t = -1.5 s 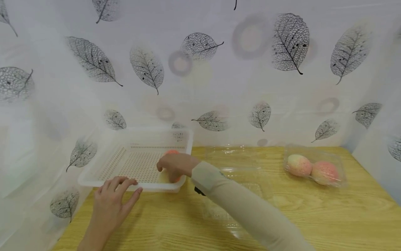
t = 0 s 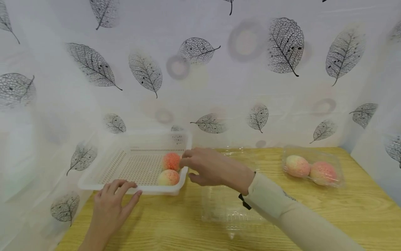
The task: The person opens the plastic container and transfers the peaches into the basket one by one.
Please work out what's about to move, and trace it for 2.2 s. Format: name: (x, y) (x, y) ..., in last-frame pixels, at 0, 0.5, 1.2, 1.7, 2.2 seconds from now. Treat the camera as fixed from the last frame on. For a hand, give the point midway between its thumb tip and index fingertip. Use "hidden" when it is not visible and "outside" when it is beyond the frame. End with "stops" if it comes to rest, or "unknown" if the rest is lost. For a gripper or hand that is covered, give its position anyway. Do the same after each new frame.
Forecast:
right hand: (185, 173) (208, 175) (222, 202) (228, 224) (227, 223)

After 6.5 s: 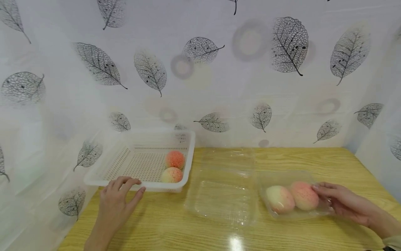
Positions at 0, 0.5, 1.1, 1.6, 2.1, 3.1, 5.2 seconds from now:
empty clear plastic clamshell container: (226, 184) (226, 184) (226, 184) (226, 184) (221, 184) (230, 188) (314, 168)
clear plastic container with two peaches: (293, 196) (297, 203) (303, 212) stops

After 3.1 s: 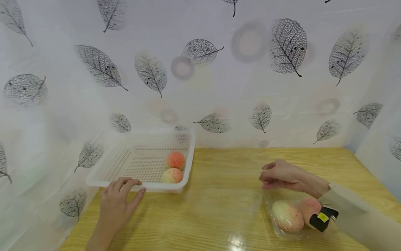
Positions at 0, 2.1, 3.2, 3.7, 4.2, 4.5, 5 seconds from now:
empty clear plastic clamshell container: (229, 188) (313, 167) stops
clear plastic container with two peaches: (302, 213) (302, 213) (300, 212) (281, 209) (266, 206) (258, 203) (246, 201)
right hand: (259, 176) (328, 187) (325, 209) (307, 207) (289, 203) (280, 201) (268, 198)

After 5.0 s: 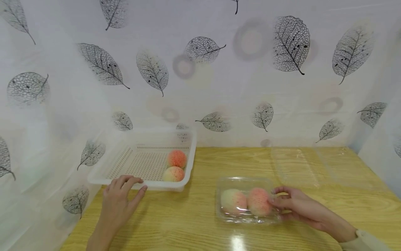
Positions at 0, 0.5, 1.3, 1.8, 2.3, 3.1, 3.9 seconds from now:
clear plastic container with two peaches: (247, 200) (243, 200) (237, 200) stops
left hand: (144, 186) (144, 186) (143, 186) (145, 186) (151, 188) (180, 203) (203, 221)
right hand: (270, 197) (267, 199) (261, 202) (261, 199) (265, 197) (261, 196) (250, 216)

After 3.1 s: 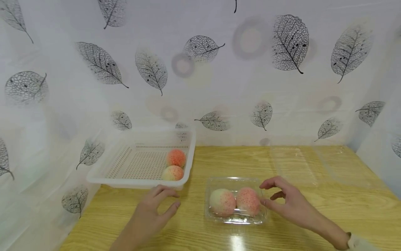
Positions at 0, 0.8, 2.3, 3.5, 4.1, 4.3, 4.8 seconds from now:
clear plastic container with two peaches: (236, 201) (236, 201) (236, 200) (235, 193) stops
left hand: (179, 202) (202, 220) (213, 225) (213, 218) (218, 214) stops
right hand: (260, 195) (249, 214) (234, 213) (238, 208) (239, 211) (238, 210) (231, 202)

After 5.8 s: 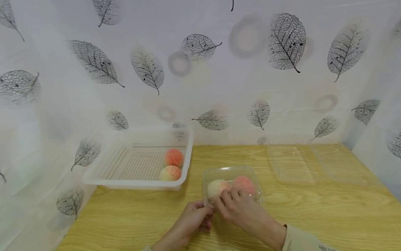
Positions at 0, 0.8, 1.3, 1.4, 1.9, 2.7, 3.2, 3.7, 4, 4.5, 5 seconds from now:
clear plastic container with two peaches: (232, 189) (232, 186) (232, 183) (232, 181) (231, 183) (229, 184) (228, 182) (228, 179) stops
left hand: (215, 212) (214, 208) (212, 203) (212, 201) (211, 204) (209, 202) (213, 201) (230, 198) (232, 198) (231, 197) (228, 197)
right hand: (221, 200) (226, 202) (225, 191) (225, 191) (225, 196) (246, 198) (249, 196) (252, 196) (254, 196) (250, 192) (252, 193)

